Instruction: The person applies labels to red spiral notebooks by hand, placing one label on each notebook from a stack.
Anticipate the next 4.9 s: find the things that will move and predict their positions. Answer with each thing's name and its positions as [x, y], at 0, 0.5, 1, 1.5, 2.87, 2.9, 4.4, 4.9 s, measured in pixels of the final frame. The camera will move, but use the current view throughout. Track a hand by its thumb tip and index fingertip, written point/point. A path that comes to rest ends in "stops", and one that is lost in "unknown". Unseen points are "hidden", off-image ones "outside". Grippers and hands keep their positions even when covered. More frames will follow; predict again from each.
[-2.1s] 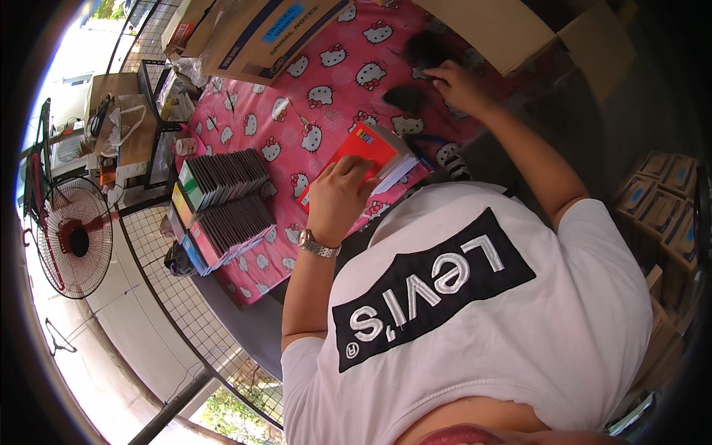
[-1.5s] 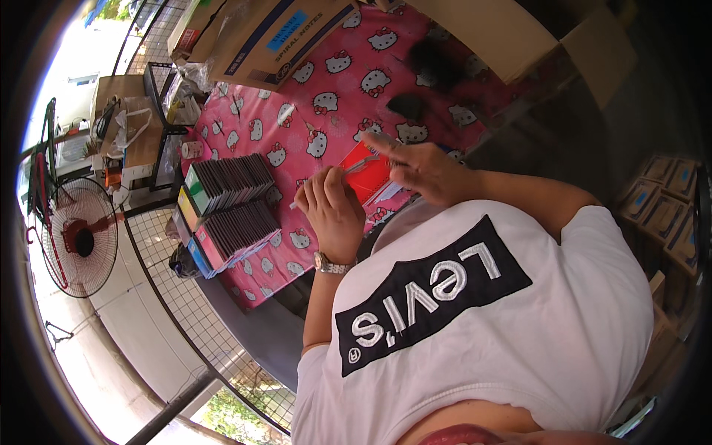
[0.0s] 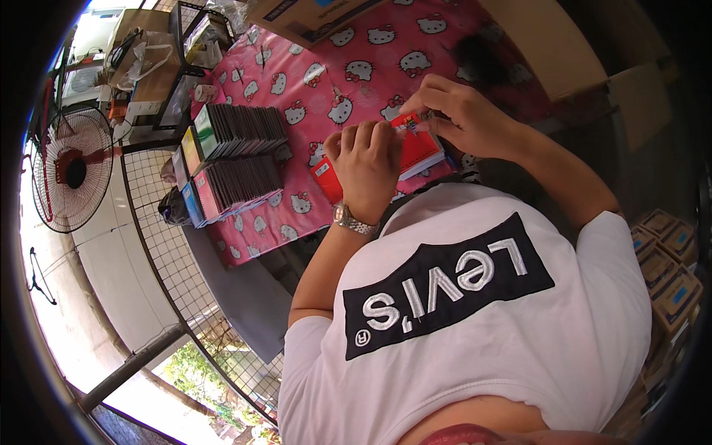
dark green rubber block: [448, 93] [448, 93] [448, 93] [429, 97] [389, 124] [393, 123] [432, 90] [432, 90]
blue-handled pliers: [467, 141] [467, 141] [467, 141] [467, 141] [467, 141] [467, 141] hidden [391, 164]
red notebook: [407, 147] [413, 147] [422, 139] [411, 141] [406, 157] [407, 154] [393, 133] [382, 128]
black spiral coil: [407, 125] [409, 127] [410, 138] [394, 147] [388, 144] [387, 144] [370, 111] [369, 109]
left hand: [401, 134]/[387, 127] [393, 138]/[385, 120] [392, 143]/[389, 128] [379, 152]/[366, 139] [374, 155]/[357, 136] [371, 156]/[355, 137] [343, 141]/[337, 135] [343, 140]/[340, 132]
right hand: [420, 128]/[403, 110] [420, 129]/[406, 109] [425, 80]/[415, 64] [437, 113]/[420, 89] [387, 141]/[381, 129] [384, 139]/[378, 130] [457, 153]/[453, 124] [406, 181]/[388, 139]

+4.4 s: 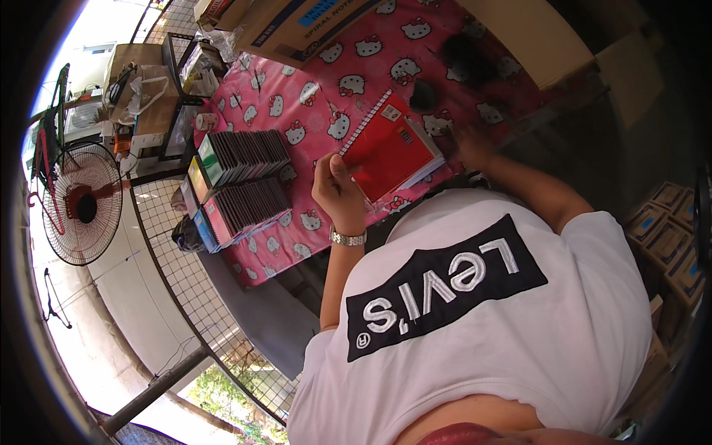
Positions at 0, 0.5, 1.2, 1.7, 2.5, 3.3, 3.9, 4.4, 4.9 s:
blue-handled pliers: hidden [386, 178] [365, 179] [444, 121] [460, 152] stops
red notebook: [380, 147] [365, 153] [336, 135] [326, 194] [340, 183] stops
red notebook: hidden hidden [391, 161] [391, 161] [391, 161] [390, 146] stops
black spiral coil: [364, 125] [362, 123] [336, 123] [340, 184] [348, 191] hidden hidden hidden hidden
black spiral coil: hidden hidden hidden hidden hidden [436, 112] [435, 118] [433, 118] [423, 159]
left hand: [341, 157]/[336, 151] [342, 156]/[338, 148] [325, 174]/[321, 156] [307, 178]/[306, 172] [323, 191]/[309, 183] [406, 174]/[407, 159] [404, 174]/[407, 161] [404, 170]/[407, 162] [390, 166]/[393, 151]
right hand: [458, 154]/[451, 126] [406, 189]/[382, 150] [378, 189]/[356, 158] [442, 133]/[438, 115] [471, 93]/[468, 84] [442, 119]/[425, 106] [442, 126]/[426, 114] [442, 126]/[428, 116] [435, 171]/[424, 151]

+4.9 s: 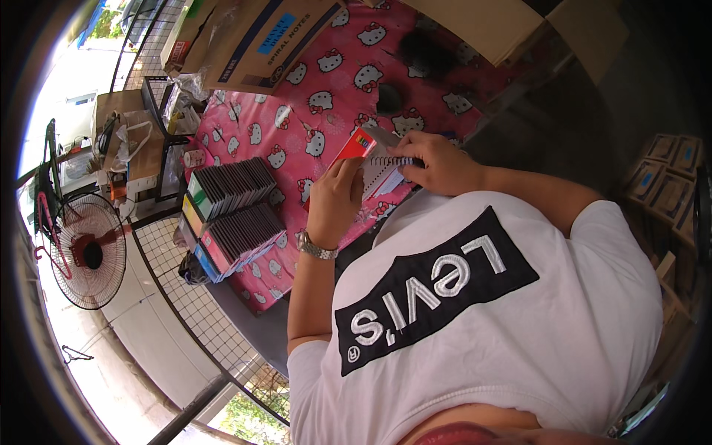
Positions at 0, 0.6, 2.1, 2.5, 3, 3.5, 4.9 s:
dark green rubber block: [388, 99] [388, 99] [388, 99] [374, 99] [364, 142] [358, 158] [397, 102]
red notebook: [356, 154] [365, 165] [358, 157] [358, 157] [360, 170] [345, 179] [334, 147]
black spiral coil: [389, 161] [361, 150] [364, 165] [372, 167] [382, 158] [347, 166] [340, 136]
left hand: [358, 175]/[359, 160] [346, 169]/[346, 152] [366, 171]/[358, 157] [349, 177]/[337, 165] [366, 170]/[351, 155] [363, 170]/[345, 154] [323, 172]/[320, 162]
right hand: [403, 171]/[390, 153] [378, 139]/[356, 126] [373, 161]/[357, 146] [372, 110]/[369, 96] [381, 155]/[368, 140] [374, 161]/[360, 154] [438, 160]/[425, 134]

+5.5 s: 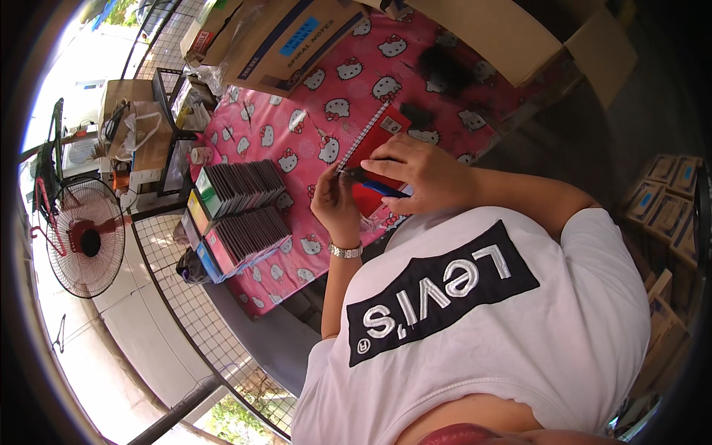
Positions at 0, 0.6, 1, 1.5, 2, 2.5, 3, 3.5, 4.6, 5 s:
dark green rubber block: [417, 113] [417, 113] [417, 113] [417, 113] [417, 113] [417, 113] hidden hidden [402, 123] [391, 161]
blue-handled pliers: [376, 184] [406, 116] [443, 153] [455, 155] stops
red notebook: [375, 145] [290, 177] [331, 216] [330, 208] stops
red notebook: hidden [382, 177] [382, 177] [382, 177] [380, 164] [379, 163] [389, 172] [391, 174] [385, 172] [391, 184]
black spiral coil: [363, 136] [274, 185] [342, 209] [344, 207] hidden hidden hidden hidden hidden hidden
black spiral coil: hidden hidden hidden hidden hidden [422, 141] [386, 154] [394, 151] [427, 163] [423, 162]
left hand: [342, 173]/[336, 162] [291, 208]/[284, 204] [334, 235]/[327, 235] [322, 211]/[308, 209] [398, 189]/[395, 176] [390, 183]/[390, 172] [376, 166]/[365, 157] [380, 161]/[369, 157] [389, 176]/[384, 162] [383, 176]/[372, 161]
right hand: [390, 202]/[369, 165] [408, 133]/[396, 106] [448, 157]/[440, 138] [455, 104]/[453, 93] [430, 113]/[421, 106] [424, 147]/[411, 138] [405, 148]/[389, 142] [415, 147]/[399, 142] [400, 131]/[404, 112] [414, 154]/[383, 160]

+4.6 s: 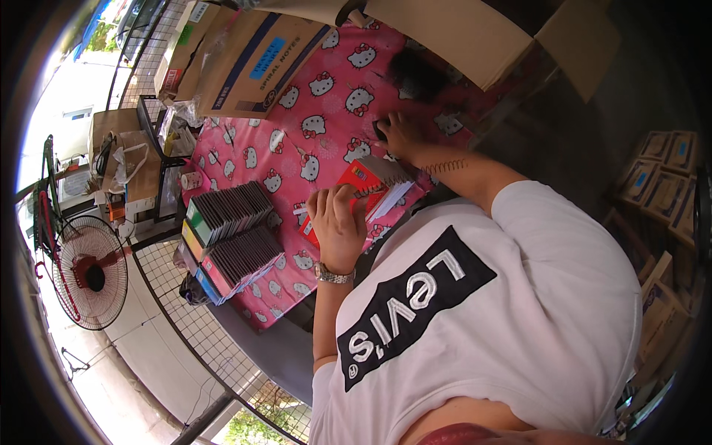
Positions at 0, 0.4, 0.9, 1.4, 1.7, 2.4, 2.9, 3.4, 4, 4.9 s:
dark green rubber block: [380, 131] [358, 185] [359, 161] [344, 177] [330, 169] [394, 121] stops
blue-handled pliers: [429, 166] [429, 166] [429, 166] [429, 166] [429, 166] [429, 166] [386, 173] [347, 227] [416, 162] [418, 168]
red notebook: [362, 189] [369, 201] [364, 194] [362, 200] [359, 195] [349, 183] [346, 168] [302, 172] [328, 233] [311, 239]
black spiral coil: [398, 180] [396, 178] [368, 183] [371, 175] [357, 175] [330, 164] [330, 155] [298, 165] [334, 223] [318, 229]
left hand: [362, 197]/[354, 185] [358, 196]/[344, 183] [358, 192]/[337, 178] [340, 199]/[324, 188] [330, 197]/[320, 186] [314, 197]/[312, 189] [321, 191]/[317, 183] [301, 207]/[289, 197] [317, 217]/[305, 210] [378, 207]/[367, 188]
right hand: [379, 140]/[381, 121] [377, 179]/[351, 186] [375, 173]/[355, 172] [357, 164]/[339, 177] [342, 163]/[337, 163] [405, 147]/[396, 129] [391, 188]/[374, 157] [335, 228]/[328, 222] [424, 169]/[414, 152] [416, 97]/[406, 88]

